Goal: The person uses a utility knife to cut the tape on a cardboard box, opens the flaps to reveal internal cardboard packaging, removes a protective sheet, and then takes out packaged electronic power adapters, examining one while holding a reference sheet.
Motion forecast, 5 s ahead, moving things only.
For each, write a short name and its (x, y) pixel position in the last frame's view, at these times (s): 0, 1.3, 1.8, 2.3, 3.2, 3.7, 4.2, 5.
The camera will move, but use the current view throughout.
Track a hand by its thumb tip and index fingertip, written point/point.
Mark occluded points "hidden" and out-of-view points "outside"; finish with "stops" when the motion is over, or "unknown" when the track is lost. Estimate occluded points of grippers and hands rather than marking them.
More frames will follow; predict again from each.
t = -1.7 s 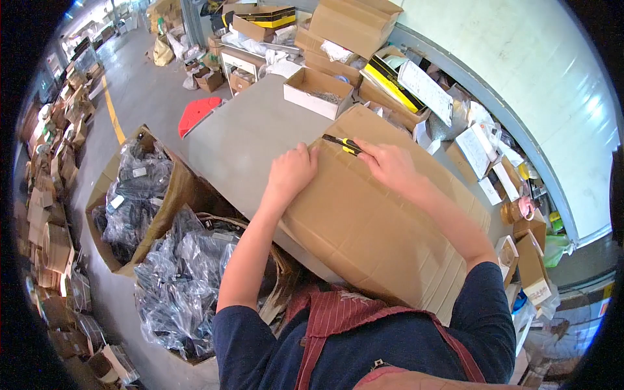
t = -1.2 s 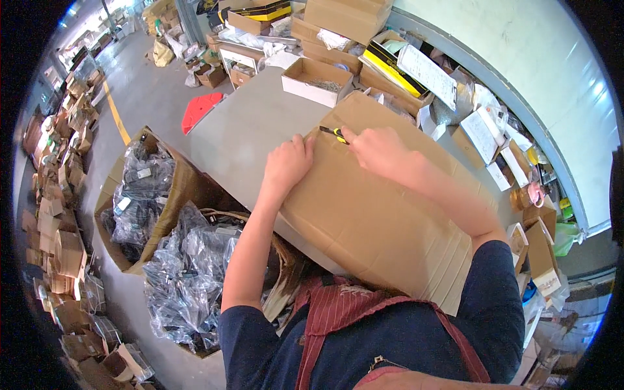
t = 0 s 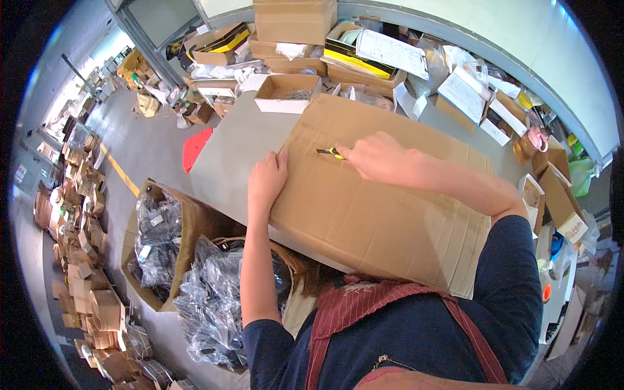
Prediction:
yellow and black utility knife: (336, 153) (385, 170) (417, 183) (462, 202) (503, 240) (495, 245) (499, 247) (498, 278)
left hand: (284, 153)/(276, 164) (281, 153)/(274, 162) (280, 152)/(272, 160) (277, 151)/(269, 159) (267, 150)/(258, 149) (263, 151)/(253, 154) (262, 152)/(253, 156) (249, 188)/(248, 186)
right hand: (362, 165)/(356, 156) (410, 184)/(388, 165) (443, 197)/(428, 182) (485, 214)/(473, 203) (509, 245)/(504, 235) (500, 250)/(495, 239) (502, 253)/(498, 240) (505, 284)/(506, 270)

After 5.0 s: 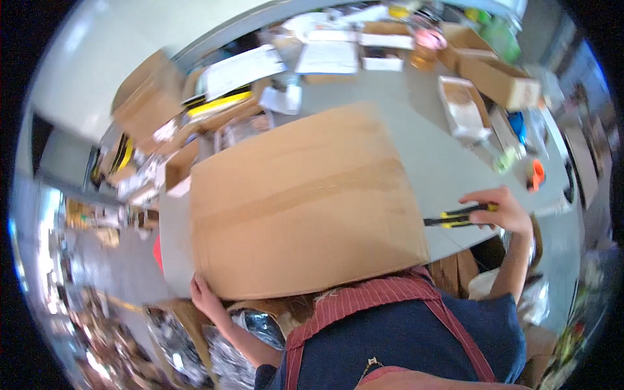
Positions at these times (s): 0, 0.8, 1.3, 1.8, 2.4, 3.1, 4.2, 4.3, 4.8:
large brown cardboard box: (304, 205) (263, 236) (240, 249) (225, 256) (220, 253) (224, 250) (304, 217) (306, 216) (314, 212)
yellow and black utility knife: (458, 216) (305, 182) (194, 195) (173, 203) (172, 201) (159, 169) (349, 127) (349, 126) (357, 119)
left hand: (198, 276)/(198, 273) (216, 279)/(211, 270) (221, 278)/(212, 270) (223, 280)/(213, 269) (224, 280)/(214, 268) (224, 279)/(213, 268) (401, 212)/(409, 195) (405, 211)/(413, 195) (428, 198)/(411, 189)
right hand: (471, 218)/(464, 202) (319, 189)/(299, 170) (198, 219)/(208, 189) (188, 227)/(184, 194) (190, 222)/(181, 196) (160, 194)/(171, 157) (352, 152)/(372, 140) (350, 152)/(371, 140) (357, 146)/(375, 140)

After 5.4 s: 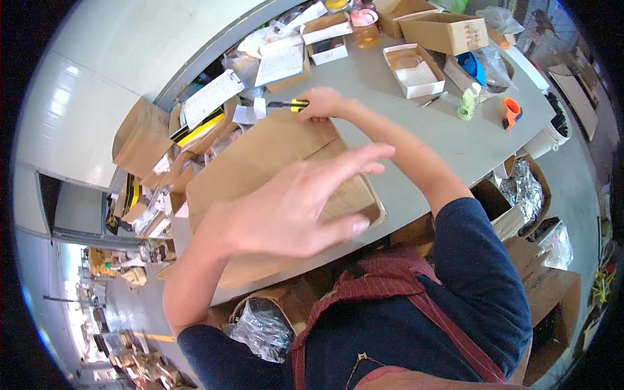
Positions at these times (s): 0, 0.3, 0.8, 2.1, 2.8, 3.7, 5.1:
large brown cardboard box: (278, 185) (277, 198) (281, 225) (284, 211) (276, 203) (273, 181) (290, 185)
yellow and black utility knife: (295, 104) (296, 103) (303, 106) (303, 107) (300, 151) (254, 56) (350, 94)
left hand: (356, 217)/(375, 145) (259, 289)/(275, 260) (305, 338)/(316, 324) (324, 282)/(337, 271) (220, 223)/(203, 198) (185, 142)/(169, 135) (207, 153)/(207, 155)
right hand: (299, 121)/(306, 116) (298, 118)/(306, 114) (303, 117)/(310, 111) (309, 114)/(317, 101) (324, 150)/(318, 133) (276, 56)/(276, 40) (361, 108)/(371, 102)

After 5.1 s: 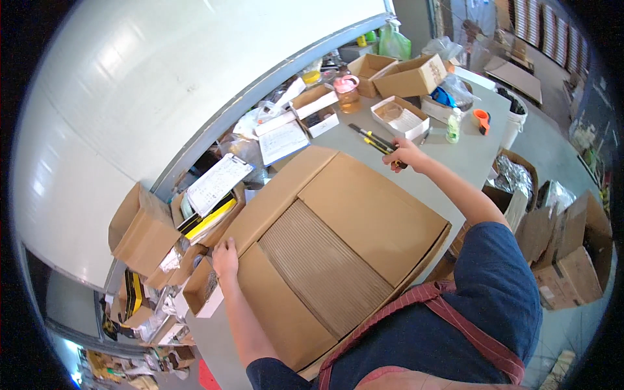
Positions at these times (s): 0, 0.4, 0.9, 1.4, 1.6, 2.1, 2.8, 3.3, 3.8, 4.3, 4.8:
large brown cardboard box: (327, 255) (318, 255) (322, 250) (320, 248) (321, 250) (311, 261) (333, 256) (329, 260) (330, 256) stops
yellow and black utility knife: (378, 144) (427, 175) (443, 165) (432, 148) (438, 148) stops
corrugated cardboard sheet: (322, 265) (322, 265) (322, 265) (322, 265) (322, 265) (322, 265) (322, 265) (322, 265) (322, 265) (337, 220) (456, 150)
left hand: (230, 239)/(228, 243) (225, 242)/(221, 241) (282, 278)/(261, 260) (303, 311)/(283, 290) (300, 311)/(288, 285) (207, 348)/(196, 327) (241, 386)/(236, 380) (263, 369)/(268, 365) (270, 347)/(255, 335) (282, 332)/(251, 325) (357, 332)/(336, 279)
right hand: (384, 158)/(388, 151) (428, 171)/(433, 186) (444, 162)/(442, 167) (418, 141)/(422, 132) (386, 164)/(375, 146) (396, 274)/(372, 270) (454, 137)/(453, 137) (419, 193)/(420, 198) (381, 209)/(380, 186) (397, 156)/(392, 143) (516, 180)/(514, 178)

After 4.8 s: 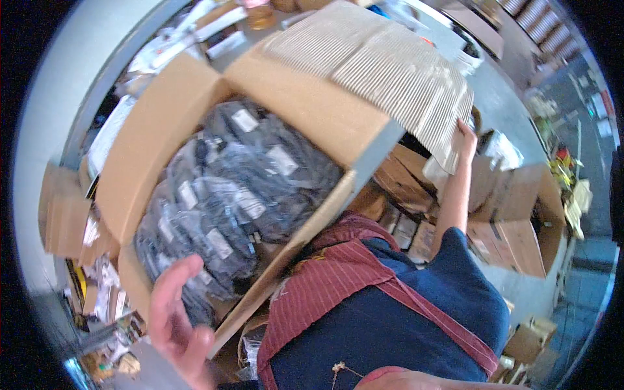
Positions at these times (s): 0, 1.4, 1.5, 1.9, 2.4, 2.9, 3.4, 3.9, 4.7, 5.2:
large brown cardboard box: (229, 190) (229, 190) (229, 190) (229, 190) (229, 190) (229, 190) (229, 190) (229, 190) (232, 203) (235, 203)
corrugated cardboard sheet: (380, 73) (422, 152) (415, 155) (399, 170) (428, 147) (456, 154) (476, 182) stops
left hand: (208, 338)/(178, 269) (523, 322)/(509, 347) (519, 321)/(503, 347) (519, 328)/(499, 367) (532, 317)/(506, 355) (517, 305)/(502, 318) (523, 319)/(511, 316) (514, 334)/(503, 315) outside (301, 263)/(280, 238)
right hand: (457, 122)/(456, 119) (410, 183)/(416, 173) (416, 182)/(423, 172) (422, 180)/(438, 170) (457, 173)/(460, 174) (447, 192)/(443, 196) (427, 185)/(421, 190) (407, 163)/(405, 165) (341, 204)/(328, 180) (336, 204)/(329, 175)

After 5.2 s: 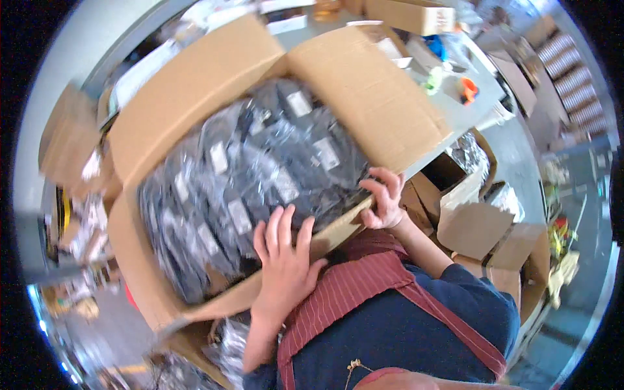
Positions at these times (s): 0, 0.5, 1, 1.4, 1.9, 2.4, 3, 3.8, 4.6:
large brown cardboard box: (255, 180) (267, 160) (269, 160) (252, 174) (249, 169) (252, 175) (236, 183) stops
white sheet of small stickers: (383, 51) (383, 51) (383, 51) (383, 51) (380, 51) (410, 18) (265, 196) (186, 149) (196, 144)
left hand: (318, 256)/(309, 227) (307, 220)/(308, 218) (301, 238)/(303, 236) (298, 249)/(303, 241) (321, 240)/(310, 225) (329, 230)/(318, 209) (222, 199)/(184, 162) (205, 196)/(206, 198) (198, 196)/(200, 194)
right hand: (362, 210)/(364, 181) (355, 218)/(354, 192) (393, 199)/(375, 198) (392, 85)/(389, 71) (390, 45)/(394, 37) (434, 46)/(433, 41) (259, 135)/(238, 93) (249, 112)/(225, 92) (235, 139)/(224, 132)

